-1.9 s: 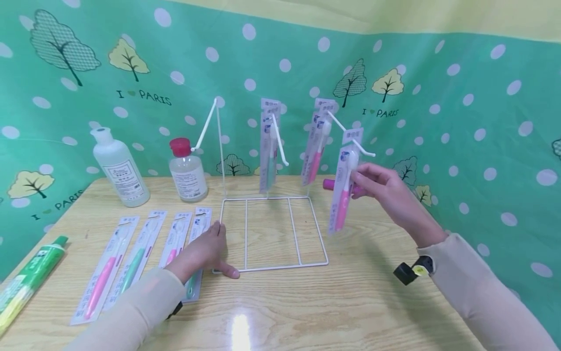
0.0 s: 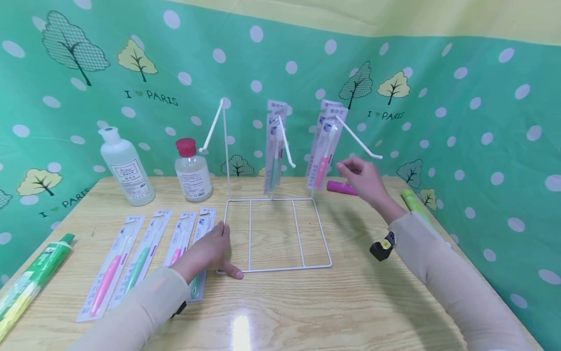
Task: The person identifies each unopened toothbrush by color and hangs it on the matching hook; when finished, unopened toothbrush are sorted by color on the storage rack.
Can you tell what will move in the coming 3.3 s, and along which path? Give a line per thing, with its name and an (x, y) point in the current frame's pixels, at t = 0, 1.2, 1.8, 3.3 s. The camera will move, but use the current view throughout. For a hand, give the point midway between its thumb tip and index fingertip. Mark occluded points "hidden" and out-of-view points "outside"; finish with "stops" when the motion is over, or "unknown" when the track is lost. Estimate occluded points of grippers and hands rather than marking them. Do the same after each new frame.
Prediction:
right hand: (335, 166) (320, 245) (318, 247) unknown

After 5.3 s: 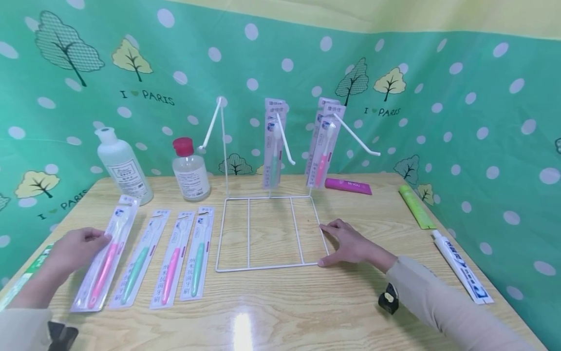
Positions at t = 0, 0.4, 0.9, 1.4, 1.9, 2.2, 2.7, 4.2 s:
packaged pink toothbrush: (108, 253) (140, 227) (223, 230) (289, 241) (330, 228) (349, 219) (363, 201) (328, 157)
left hand: (97, 236) (134, 214) (212, 223) (280, 239) (318, 231) (336, 223) (352, 204) (319, 157)

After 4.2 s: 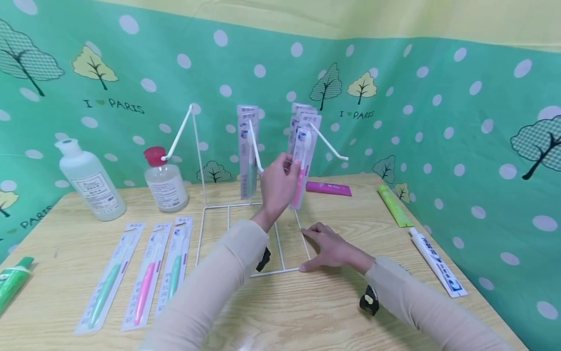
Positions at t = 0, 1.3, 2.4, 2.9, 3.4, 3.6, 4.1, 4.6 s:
packaged green toothbrush: (111, 276) (111, 276) (111, 276) (106, 277) (105, 276) (105, 270) (147, 243) (209, 235)
left hand: (294, 161) (243, 207) (110, 258) (112, 269) (104, 253) (103, 244) (143, 220) (202, 231)

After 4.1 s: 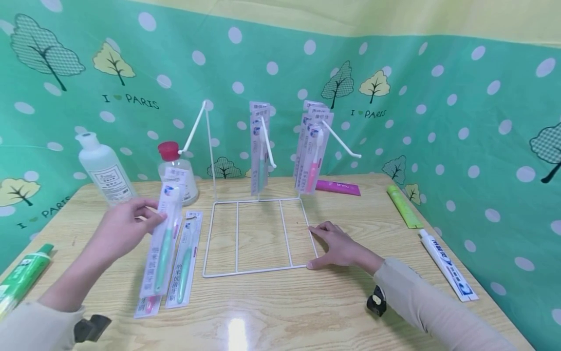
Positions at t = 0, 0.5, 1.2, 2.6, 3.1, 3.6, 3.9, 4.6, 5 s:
packaged green toothbrush: (164, 234) (223, 227) (266, 210) (260, 160) stops
left hand: (157, 213) (214, 225) (255, 211) (253, 156) (252, 155) (237, 183) (208, 204) (155, 247) (156, 254)

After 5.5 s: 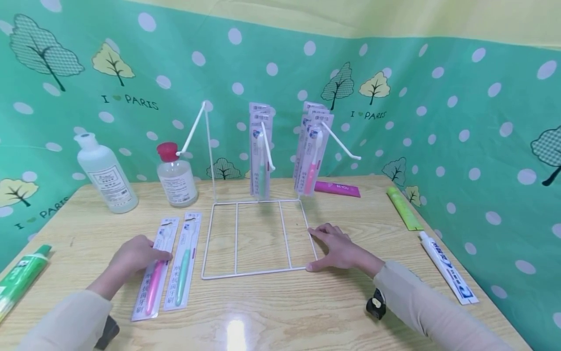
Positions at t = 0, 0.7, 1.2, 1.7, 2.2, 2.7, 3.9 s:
packaged pink toothbrush: (155, 268) (153, 267) (170, 252) (245, 246) (314, 229) (343, 207) (319, 165)
left hand: (157, 262) (149, 246) (171, 230) (244, 234) (312, 229) (339, 207) (314, 164)

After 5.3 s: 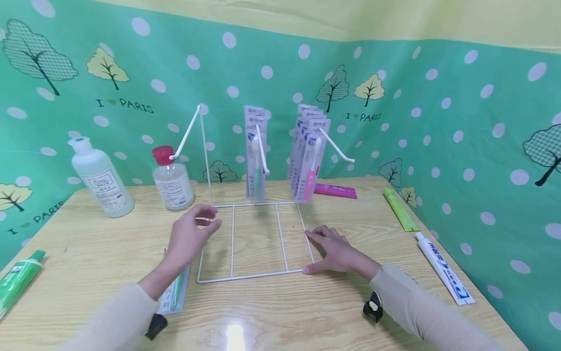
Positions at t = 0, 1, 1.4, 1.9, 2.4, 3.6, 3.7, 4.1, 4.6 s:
packaged green toothbrush: (176, 283) (176, 266) (170, 263) (173, 265) (207, 250) (264, 215) (263, 214) (259, 195) (257, 174)
left hand: (214, 218) (174, 257) (170, 249) (170, 245) (201, 237) (254, 214) (254, 212) (249, 194) (248, 175)

